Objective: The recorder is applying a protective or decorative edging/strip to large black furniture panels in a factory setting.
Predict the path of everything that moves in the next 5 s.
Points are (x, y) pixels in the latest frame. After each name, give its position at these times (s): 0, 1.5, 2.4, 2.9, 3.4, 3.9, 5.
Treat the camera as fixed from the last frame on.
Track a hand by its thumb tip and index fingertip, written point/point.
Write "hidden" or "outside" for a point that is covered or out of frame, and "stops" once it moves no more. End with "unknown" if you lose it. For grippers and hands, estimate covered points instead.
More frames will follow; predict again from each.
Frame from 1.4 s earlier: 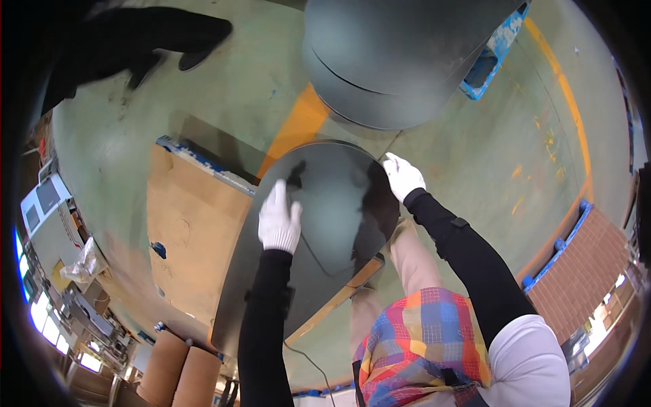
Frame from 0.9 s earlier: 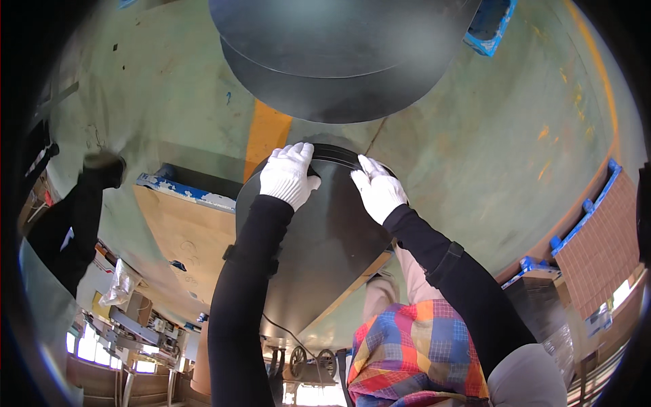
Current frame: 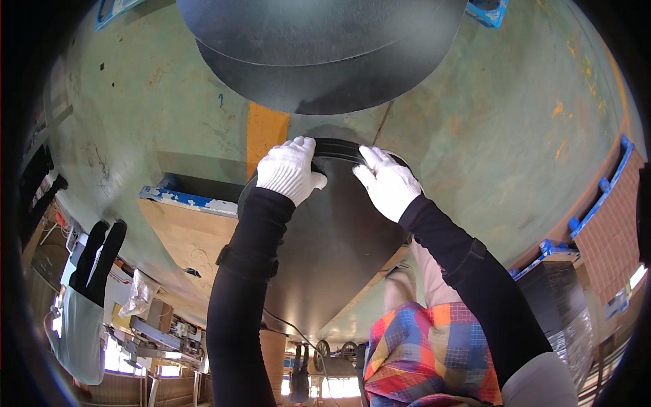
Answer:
small metal edge scraper: hidden (358, 168) (359, 173) (359, 170) (358, 170) hidden (449, 200)
left hand: (317, 177)/(306, 149) (320, 180)/(323, 144) (319, 179)/(323, 143) (323, 180)/(320, 143) (323, 180)/(320, 140) (321, 181)/(318, 138) (285, 175)/(256, 161)
right hand: (356, 167)/(367, 148) (355, 171)/(365, 154) (355, 174)/(366, 150) (355, 170)/(366, 152) (354, 169)/(366, 153) (361, 169)/(368, 154) (439, 196)/(431, 198)

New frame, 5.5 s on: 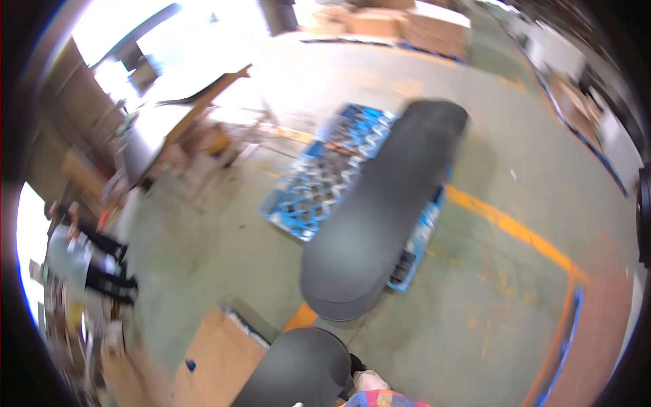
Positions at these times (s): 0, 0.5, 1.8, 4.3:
left hand: outside/(299, 404) outside (500, 110)/(493, 114) (273, 55)/(266, 58)
right hand: outside (495, 329)/(495, 333) (549, 152)/(548, 157) (323, 54)/(323, 55)

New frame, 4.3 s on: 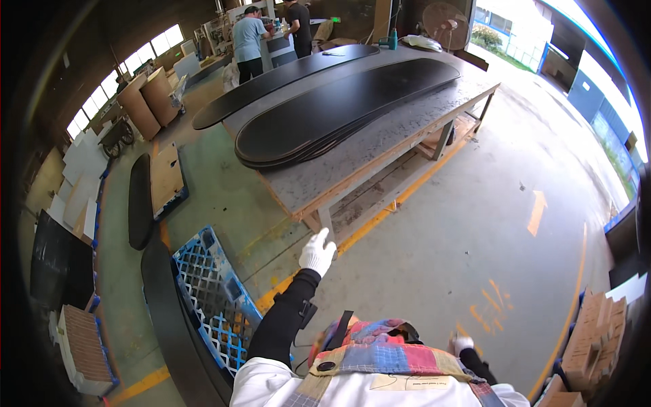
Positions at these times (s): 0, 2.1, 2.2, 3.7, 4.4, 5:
long black oval panel with brown groove: (341, 107) (367, 113) (367, 113) (386, 121) stops
small metal edge scraper: hidden (418, 107) (418, 107) (460, 100) (453, 91) (459, 89)
left hand: (341, 241)/(333, 226) (336, 96)/(323, 97) (336, 96)/(323, 97) (354, 119)/(348, 107) unknown
right hand: (457, 349)/(459, 349) (419, 108)/(416, 109) (419, 108)/(416, 109) (460, 103)/(460, 102) (455, 96)/(454, 92) (460, 94)/(458, 90)

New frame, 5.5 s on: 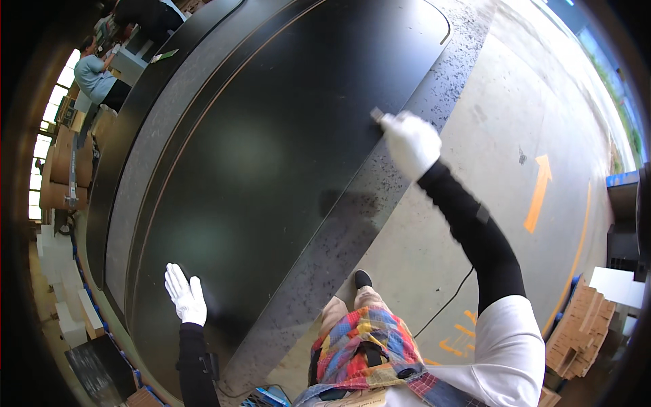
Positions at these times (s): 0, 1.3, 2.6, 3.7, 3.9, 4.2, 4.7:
small metal edge scraper: (378, 117) (327, 193) (238, 330) (312, 196) (413, 90) (324, 187) (354, 146)
right hand: (389, 131)/(384, 126) (326, 216)/(329, 214) (250, 330)/(247, 328) (330, 208)/(327, 199) (411, 104)/(411, 98) (347, 187)/(341, 181) (375, 144)/(370, 140)

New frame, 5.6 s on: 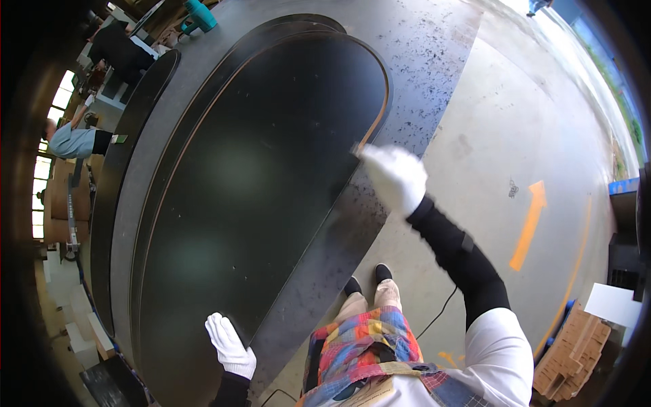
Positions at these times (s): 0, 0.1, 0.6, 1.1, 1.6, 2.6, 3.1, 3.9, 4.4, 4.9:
small metal edge scraper: (359, 152) (397, 102) (373, 120) (369, 143) (332, 199) (254, 313) (282, 249) (408, 70) (390, 71) (375, 61)
left hand: (241, 345)/(222, 318) (240, 344)/(222, 317) (241, 341)/(222, 316) (243, 337)/(226, 310) (242, 330)/(226, 305) (226, 357)/(211, 341) (225, 360)/(210, 344) (298, 229)/(294, 200) (312, 283)/(310, 257) (310, 289)/(308, 260)
right hand: (377, 160)/(368, 151) (397, 123)/(391, 117) (376, 141)/(376, 137) (371, 155)/(366, 155) (330, 223)/(332, 223) (268, 316)/(269, 314) (296, 263)/(293, 256) (406, 77)/(406, 72) (399, 79)/(394, 70) (387, 68)/(380, 60)

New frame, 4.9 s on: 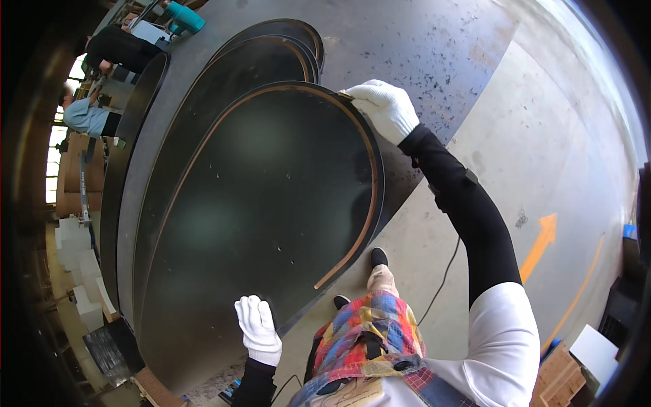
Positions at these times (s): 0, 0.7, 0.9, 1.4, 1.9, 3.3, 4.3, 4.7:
small metal edge scraper: (346, 96) (372, 144) (364, 229) (328, 268) (296, 287) (373, 218) (335, 95) (329, 103)
left hand: (267, 320)/(262, 302) (261, 325)/(257, 299) (257, 326)/(253, 298) (257, 314)/(257, 288) (266, 307)/(263, 286) (242, 324)/(238, 305) (240, 343)/(228, 325) (243, 349)/(229, 332)
right hand: (362, 105)/(352, 94) (385, 159)/(374, 144) (382, 235)/(370, 221) (353, 272)/(340, 263) (315, 297)/(309, 290) (372, 236)/(371, 223) (348, 105)/(339, 96) (340, 107)/(329, 100)

